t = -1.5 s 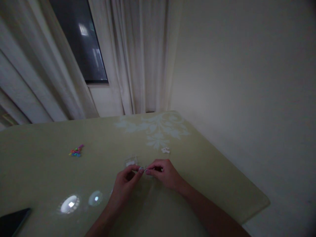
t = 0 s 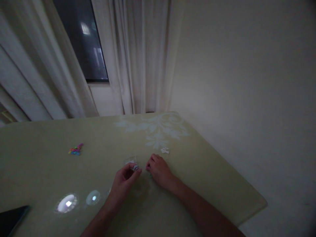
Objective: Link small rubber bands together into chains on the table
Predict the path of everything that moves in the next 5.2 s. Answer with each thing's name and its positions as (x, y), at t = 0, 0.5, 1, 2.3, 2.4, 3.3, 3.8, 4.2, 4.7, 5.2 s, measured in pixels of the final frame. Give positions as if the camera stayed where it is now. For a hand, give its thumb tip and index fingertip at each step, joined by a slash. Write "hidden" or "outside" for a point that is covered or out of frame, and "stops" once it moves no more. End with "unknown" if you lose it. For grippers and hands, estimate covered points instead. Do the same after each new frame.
bunch of light blue rubber bands: (137, 168) (139, 168) (140, 168) (138, 169) (139, 169) (140, 170) (143, 171) stops
left hand: (141, 169)/(138, 172) (141, 169)/(140, 171) (143, 170)/(142, 170) (141, 170)/(139, 173) (142, 170)/(140, 173) (144, 171)/(141, 173) (147, 174)/(145, 175) (148, 178)/(147, 179) (150, 181)/(147, 179) (148, 177)/(144, 176)
right hand: (146, 167)/(147, 168) (144, 168)/(145, 170) (143, 171)/(143, 171) (152, 168)/(151, 169) (151, 168)/(150, 168) (152, 165)/(152, 166) (145, 177)/(144, 166) (147, 179)/(143, 172) (147, 179)/(146, 175) (148, 174)/(149, 174)

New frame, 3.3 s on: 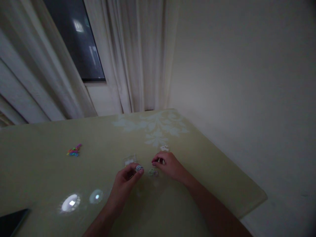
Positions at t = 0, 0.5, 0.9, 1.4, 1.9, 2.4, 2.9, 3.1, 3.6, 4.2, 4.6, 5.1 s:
bunch of light blue rubber bands: (139, 169) (143, 170) (144, 173) (145, 173) (144, 172) (135, 152) (133, 156) (134, 157) (134, 157) (134, 157) hidden hidden
bunch of green rubber bands: (152, 173) (152, 173) (152, 173) (152, 173) (152, 173) (152, 173) (152, 173) (152, 173) (152, 173) (142, 167) (135, 163) (126, 159)
left hand: (144, 169)/(141, 171) (147, 172)/(145, 174) (148, 176)/(147, 177) (150, 179)/(148, 177) (148, 175)/(144, 174) (133, 168)/(127, 152) (132, 168)/(130, 154) (132, 168)/(131, 155) (148, 178)/(152, 175) (145, 177)/(148, 178) (133, 164)/(135, 167) (123, 158)/(125, 159)
right hand: (152, 163)/(152, 164) (145, 175)/(144, 165) (147, 177)/(143, 170) (147, 177)/(146, 173) (148, 172)/(149, 172) (139, 152)/(138, 152) (137, 154)/(135, 154) (139, 152)/(140, 151) (158, 175)/(157, 173) (157, 174)/(156, 175) (158, 174)/(158, 176) (159, 175)/(159, 175)

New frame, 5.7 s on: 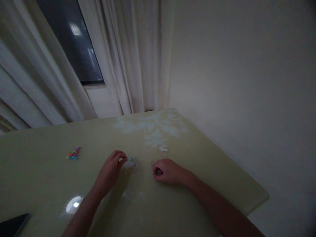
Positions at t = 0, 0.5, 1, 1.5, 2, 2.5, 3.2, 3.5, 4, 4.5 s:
left hand: (125, 158)/(127, 160) (129, 156)/(131, 159) (122, 156)/(123, 158) (129, 158)/(132, 160) (149, 170)/(150, 169) (146, 167)/(148, 168) (146, 171)/(150, 170) (146, 171)/(150, 170) (145, 172)/(150, 169) (143, 173)/(148, 170)
right hand: (158, 178)/(157, 177) (155, 177)/(154, 178) (156, 177)/(155, 178) (158, 179)/(156, 179) (149, 171)/(152, 170) (156, 162)/(158, 161) (158, 169)/(157, 168) (154, 170)/(154, 169) (146, 174)/(148, 173) (145, 173)/(147, 172)

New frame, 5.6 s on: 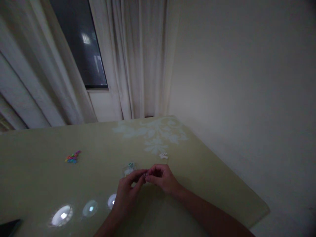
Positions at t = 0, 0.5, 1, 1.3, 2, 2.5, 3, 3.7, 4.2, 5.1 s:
bunch of pink-purple rubber bands: (146, 175) (146, 175) (147, 176) (144, 176) (124, 160) (128, 165) hidden hidden hidden hidden
left hand: (145, 175)/(148, 172) (146, 176)/(148, 173) (146, 177)/(149, 173) (145, 175)/(145, 175) (125, 162)/(123, 161) (126, 174)/(130, 166) (124, 170)/(131, 163) (149, 192)/(153, 195) (146, 176)/(148, 173) (144, 177)/(148, 174)
right hand: (145, 178)/(148, 177) (145, 182)/(149, 177) (145, 178)/(149, 177) (154, 164)/(156, 165) (153, 175)/(153, 173) (154, 175)/(153, 174) (156, 175)/(154, 174) (157, 178)/(156, 177) (149, 173)/(151, 176) (147, 175)/(148, 178)

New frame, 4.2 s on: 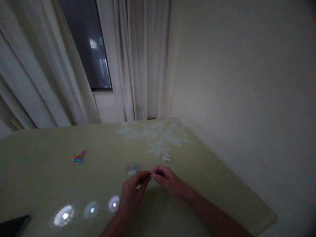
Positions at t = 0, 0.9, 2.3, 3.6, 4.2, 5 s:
small clear plastic box: (133, 171) (133, 171) (133, 171) (150, 178) (162, 163) (178, 151)
clear box lid with white sticker: (166, 159) (166, 159) (167, 159) (151, 176) (161, 160) (178, 149)
left hand: (149, 178)/(150, 175) (147, 179)/(151, 176) (128, 171)/(127, 161) (143, 190)/(149, 173) (142, 183)/(147, 165) (149, 193)/(157, 180)
right hand: (153, 175)/(154, 178) (150, 177)/(151, 180) (164, 168)/(166, 154) (153, 191)/(147, 175) (161, 168)/(159, 159) (151, 180)/(145, 171)

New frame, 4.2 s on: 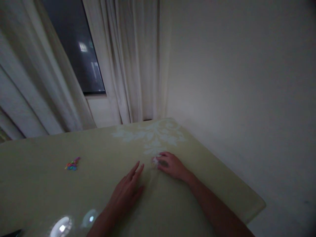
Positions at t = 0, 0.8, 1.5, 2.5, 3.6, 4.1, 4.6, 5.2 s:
small clear plastic box: (158, 163) (173, 149) (173, 149) (173, 149) (173, 149) (173, 149) (173, 149) (148, 183)
clear box lid with white sticker: (157, 160) (174, 147) (174, 147) (174, 147) (174, 147) (174, 147) (173, 147) (148, 180)
left hand: (140, 185)/(144, 166) (147, 194)/(154, 181) (146, 189)/(147, 180) (143, 187)/(145, 176) (146, 187)/(145, 173) (145, 185)/(144, 180) (146, 192)/(148, 174) (144, 191)/(143, 174)
right hand: (159, 168)/(156, 159) (149, 181)/(142, 173) (149, 181)/(148, 173) (151, 178)/(149, 170) (149, 182)/(148, 170) (147, 179)/(151, 175) (171, 154)/(172, 145) (150, 196)/(145, 175)

